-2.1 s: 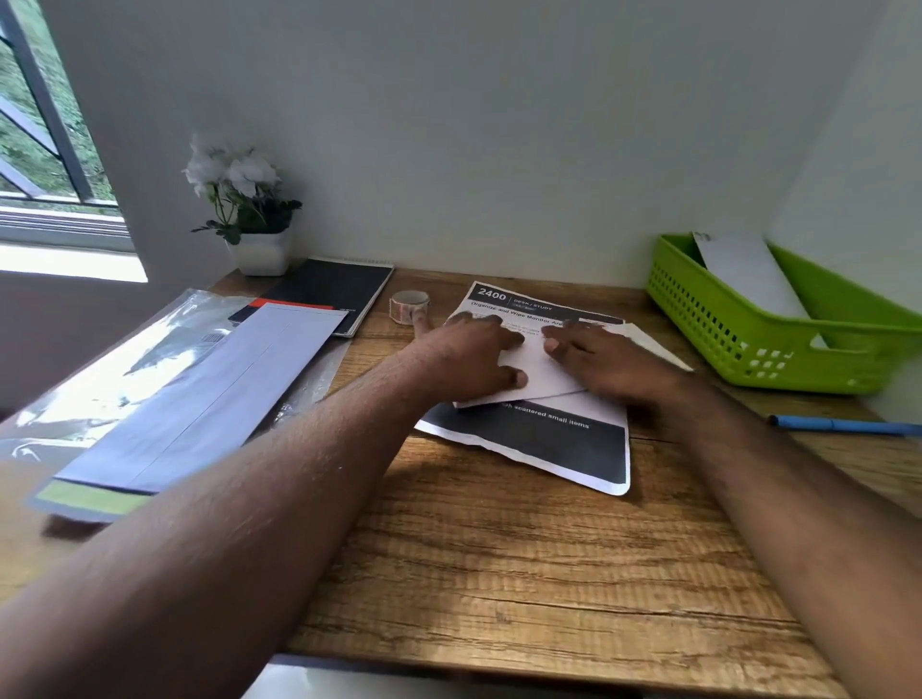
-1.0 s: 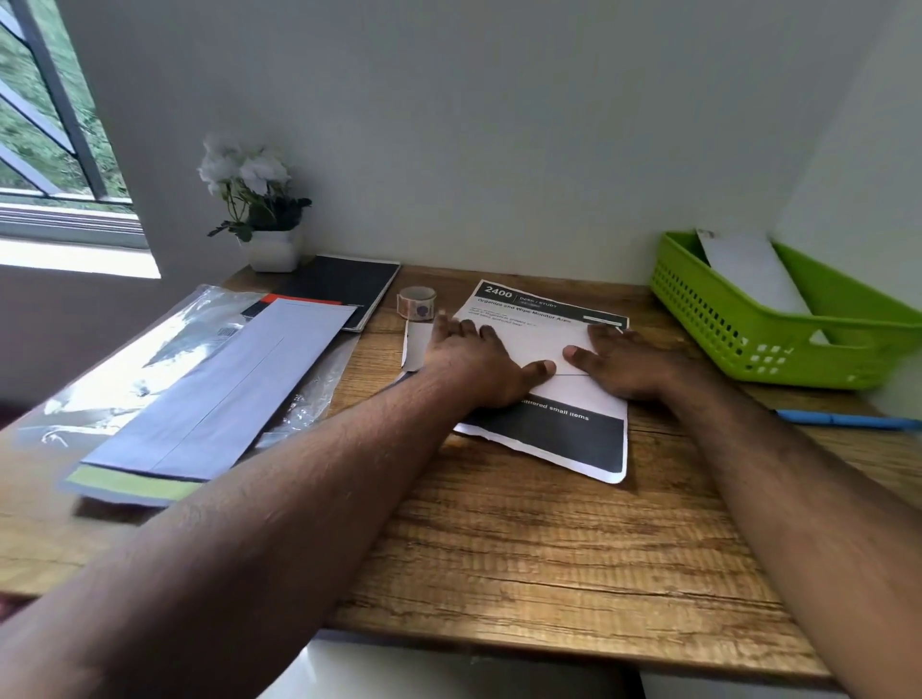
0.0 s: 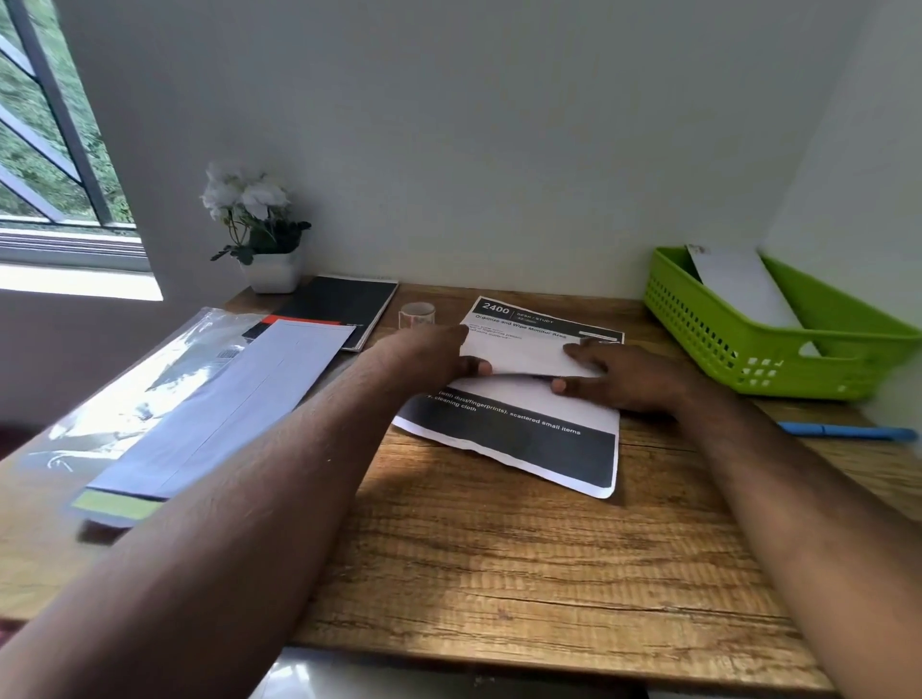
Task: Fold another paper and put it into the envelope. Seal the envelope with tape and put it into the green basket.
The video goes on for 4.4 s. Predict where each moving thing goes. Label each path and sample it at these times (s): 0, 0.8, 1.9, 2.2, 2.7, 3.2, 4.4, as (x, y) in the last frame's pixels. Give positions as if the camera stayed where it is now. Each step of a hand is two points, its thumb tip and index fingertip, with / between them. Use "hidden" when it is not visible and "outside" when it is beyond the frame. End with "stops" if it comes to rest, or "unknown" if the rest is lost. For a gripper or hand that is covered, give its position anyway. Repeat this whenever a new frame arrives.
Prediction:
white envelope: (524, 355) (498, 347) (522, 367) (513, 365) (495, 367) (513, 370) (513, 370)
small roll of printed tape: (416, 316) (416, 316) (416, 316) (416, 316) (378, 287) (507, 324) (516, 326)
left hand: (491, 363)/(464, 340) (424, 318)/(412, 319) (484, 356)/(458, 330) (450, 343)/(432, 319) (404, 309)/(407, 314) (507, 283)/(519, 318) (519, 341)/(529, 327)
right hand: (550, 384)/(564, 341) (554, 338)/(553, 321) (548, 359)/(572, 334) (550, 362)/(575, 335) (549, 365)/(573, 338) (525, 343)/(526, 299) (540, 318)/(541, 312)

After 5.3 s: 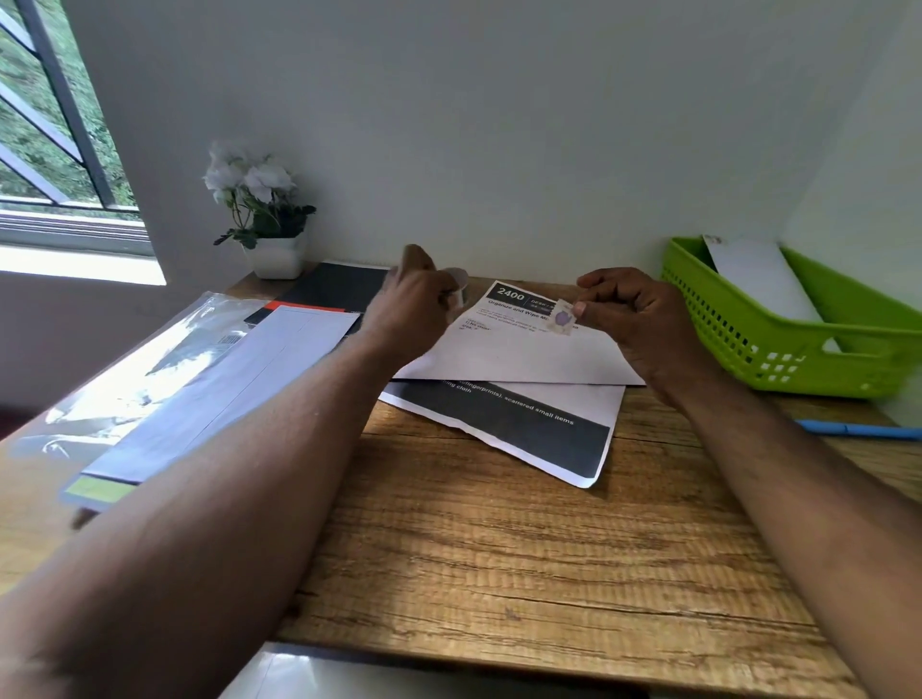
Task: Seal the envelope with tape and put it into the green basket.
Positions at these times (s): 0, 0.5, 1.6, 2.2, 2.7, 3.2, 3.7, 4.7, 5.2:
white envelope: (516, 357) (516, 357) (556, 357) (547, 376) (471, 357) (470, 353) (471, 350) stops
small roll of printed tape: (455, 288) (424, 304) stops
small piece of printed tape: (562, 317) (556, 299) (616, 309) (596, 335) stops
left hand: (442, 299)/(450, 289) (550, 293)/(534, 327) (550, 363)/(544, 338) (575, 346)/(577, 316) (574, 346)/(578, 300) (574, 347)/(581, 326) stops
right hand: (575, 308)/(577, 302) (565, 292)/(571, 287) (616, 317)/(635, 302) (596, 342)/(614, 336) (593, 347)/(623, 332) (590, 345)/(617, 337) (603, 344)/(609, 334) (612, 348)/(598, 347) (611, 332)/(602, 326)

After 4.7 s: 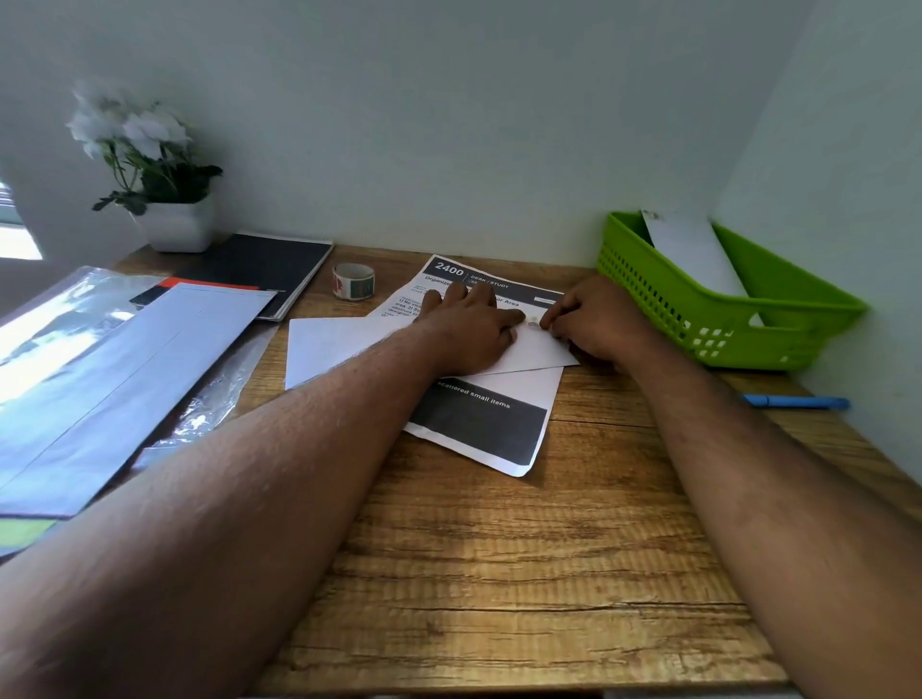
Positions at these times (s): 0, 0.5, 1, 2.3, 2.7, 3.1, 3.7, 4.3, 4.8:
white envelope: (396, 329) (394, 327) (396, 326) (474, 357) (445, 331) (532, 217) (781, 109) (690, 263) (677, 225)
left hand: (513, 326)/(520, 307) (513, 327)/(522, 308) (513, 328)/(520, 309) (500, 330)/(475, 301) (457, 279)/(446, 274) (493, 153)/(479, 158) (681, 168)/(668, 146) (643, 240)/(616, 227) (643, 238)/(619, 224)
right hand: (552, 326)/(538, 325) (551, 309)/(542, 303) (527, 318)/(530, 310) (516, 323)/(524, 305) (546, 277)/(567, 236) (575, 188)/(574, 187) (836, 84)/(841, 66) (715, 260)/(741, 229) (651, 284)/(663, 232)

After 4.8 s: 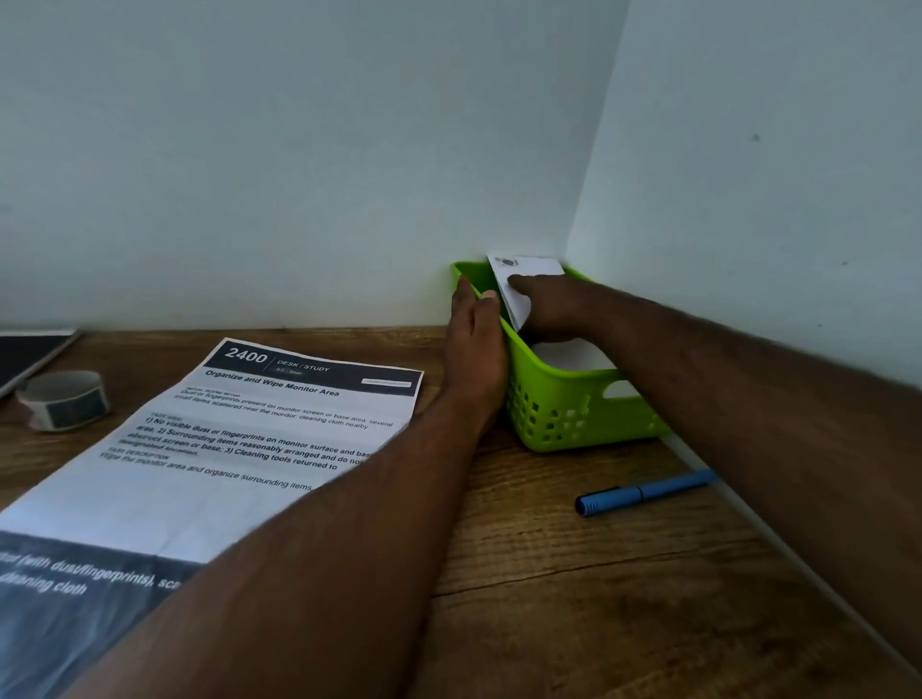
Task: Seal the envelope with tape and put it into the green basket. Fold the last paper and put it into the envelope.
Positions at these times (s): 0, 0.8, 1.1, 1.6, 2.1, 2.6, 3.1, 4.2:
white envelope: (527, 274) (556, 313) stops
printed black-and-white paper sheet: (223, 468) (223, 468) (282, 487) (272, 555) (253, 562) (251, 560) (249, 568) (213, 526)
left hand: (486, 296)/(462, 278) (481, 299)/(428, 286) (304, 394)/(326, 361) (222, 508)/(223, 454) (132, 478)/(212, 430) (220, 478)/(231, 446) (149, 496)/(138, 456) (134, 478)/(158, 469)
right hand: (506, 345)/(513, 282) (494, 239)/(527, 237) (379, 316)/(373, 307) (307, 448)/(302, 354) (295, 477)/(280, 435) (227, 482)/(228, 439) (333, 446)/(327, 417) (292, 493)/(296, 478)

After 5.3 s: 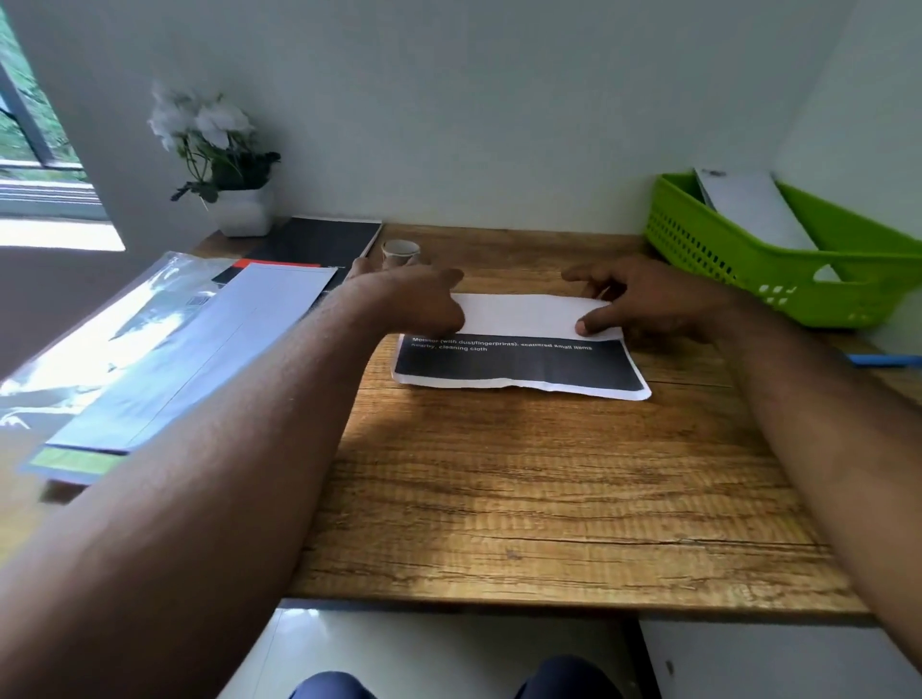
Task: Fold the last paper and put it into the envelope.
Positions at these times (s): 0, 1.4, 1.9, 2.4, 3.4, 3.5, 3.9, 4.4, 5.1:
printed black-and-white paper sheet: (519, 340) (497, 311) (452, 297) (452, 297) (452, 297) (452, 297) (452, 297) (452, 297) (488, 304)
white envelope with yellow flap strip: (202, 355) (202, 355) (172, 360) (319, 302) (377, 221) (388, 225) (417, 214) (433, 183) (343, 197)
left hand: (444, 316)/(465, 278) (464, 307)/(464, 281) (359, 264)/(341, 241) (357, 159)/(300, 160) (333, 127)/(369, 196) (358, 120)/(372, 216) (403, 141)/(409, 212) (430, 139)/(462, 180) (341, 140)/(375, 174)
right hand: (571, 326)/(558, 273) (532, 317)/(536, 285) (525, 298)/(521, 257) (495, 299)/(494, 265) (501, 278)/(472, 239) (493, 277)/(470, 242) (531, 259)/(497, 215) (521, 252)/(524, 212) (520, 326)/(536, 271)

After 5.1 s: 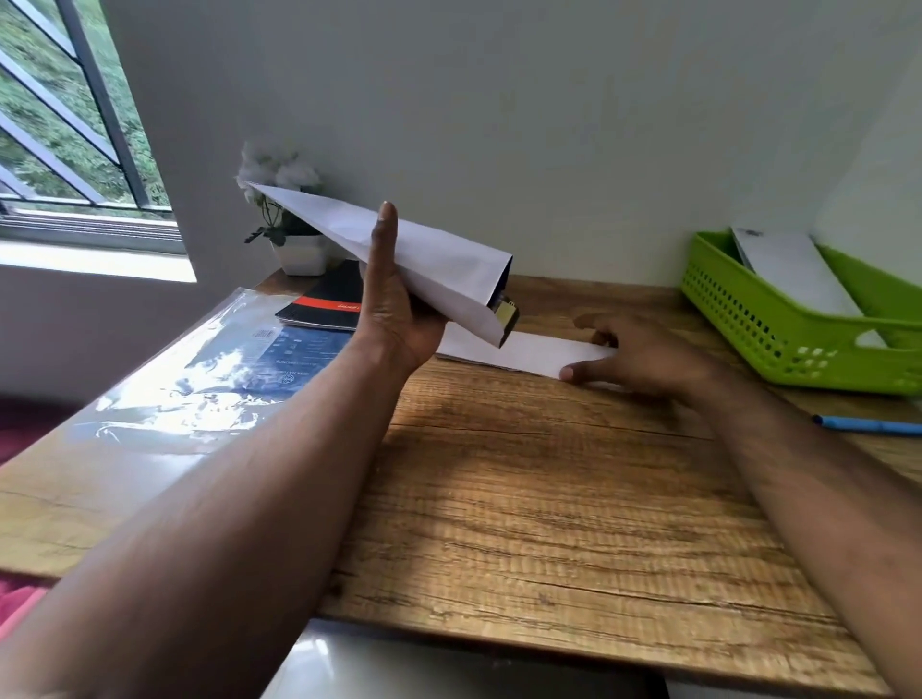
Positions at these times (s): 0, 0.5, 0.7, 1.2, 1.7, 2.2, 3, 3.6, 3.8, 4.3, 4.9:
printed black-and-white paper sheet: (530, 355) (557, 268) (535, 277) (532, 311) (479, 328) hidden hidden hidden hidden hidden hidden
white envelope with yellow flap strip: (403, 252) (359, 250) (339, 256) (335, 255) (373, 257) (481, 279) (517, 344) (524, 346) (520, 347) (566, 329) (550, 340)
left hand: (406, 204)/(429, 228) (345, 206)/(385, 228) (321, 203)/(369, 232) (316, 216)/(368, 230) (365, 225)/(410, 241) (466, 231)/(518, 268) (524, 348)/(509, 303) (513, 401)/(518, 380) (482, 401)/(502, 377) (537, 386)/(544, 371) (536, 385)/(524, 348)
right hand: (557, 373)/(573, 320) (605, 296)/(602, 259) (598, 303)/(573, 280) (586, 317)/(556, 304) (539, 317)/(522, 295) (515, 344)/(532, 280) (524, 399)/(522, 387) (530, 402)/(524, 343) (552, 404)/(541, 347) (535, 362)/(563, 354) (538, 345)/(572, 360)

